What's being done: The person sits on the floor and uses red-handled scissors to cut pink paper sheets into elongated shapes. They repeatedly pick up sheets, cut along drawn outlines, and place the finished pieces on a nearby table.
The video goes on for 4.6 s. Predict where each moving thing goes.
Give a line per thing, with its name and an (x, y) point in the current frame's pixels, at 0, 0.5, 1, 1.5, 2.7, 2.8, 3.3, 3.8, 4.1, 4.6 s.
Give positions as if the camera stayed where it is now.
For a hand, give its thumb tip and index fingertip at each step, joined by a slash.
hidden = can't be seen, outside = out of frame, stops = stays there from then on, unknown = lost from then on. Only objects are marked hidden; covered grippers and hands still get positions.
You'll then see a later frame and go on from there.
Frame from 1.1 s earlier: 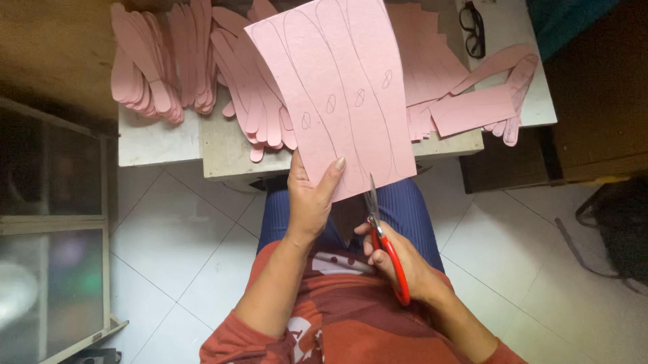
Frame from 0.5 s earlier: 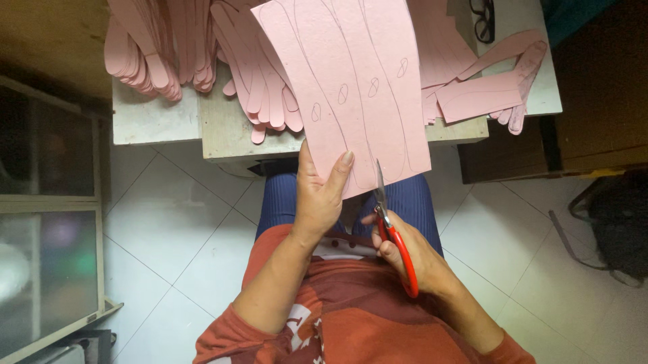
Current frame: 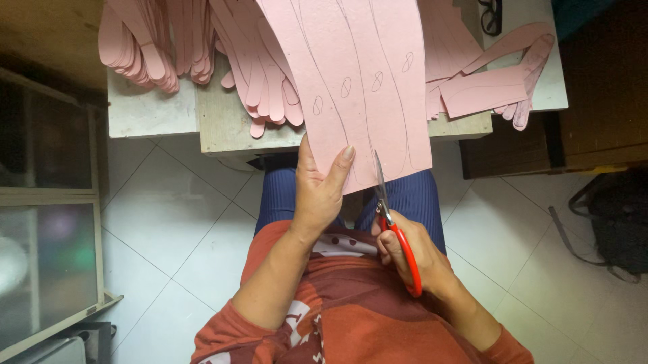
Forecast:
pink paper sheet with drawn outlines: (355, 77) (350, 77) (371, 83) (371, 84) (389, 102) (389, 103) (361, 108) (385, 123) stops
red-handled scissors: (389, 221) (388, 220) (398, 217) (399, 216) (412, 215) (411, 214) (404, 218) (408, 213) stops
left hand: (350, 150)/(334, 123) (346, 151)/(330, 125) (358, 161)/(348, 131) (360, 161)/(349, 133) (374, 166)/(370, 139) (372, 164)/(366, 137) (345, 156)/(335, 125) (363, 168)/(361, 144) stops
right hand: (381, 229)/(379, 238) (381, 227)/(380, 243) (393, 221)/(381, 233) (389, 222)/(387, 239) (396, 218)/(392, 229) (395, 219)/(393, 231) (413, 227)/(386, 235) (407, 220)/(384, 232) (410, 216)/(385, 238) (405, 210)/(392, 235)

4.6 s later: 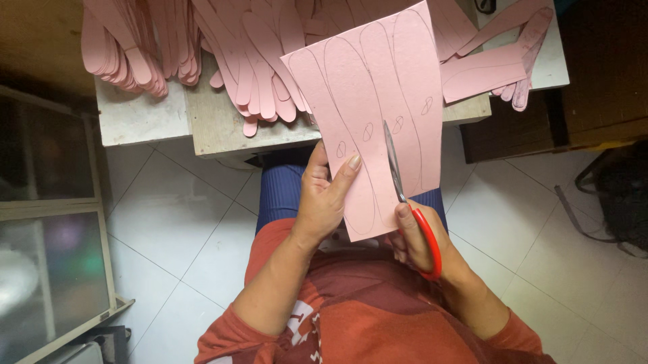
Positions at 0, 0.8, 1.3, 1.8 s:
pink paper sheet with drawn outlines: (374, 113) (378, 141) (376, 142) (379, 161)
left hand: (356, 160)/(354, 138) (364, 153)/(356, 135) stops

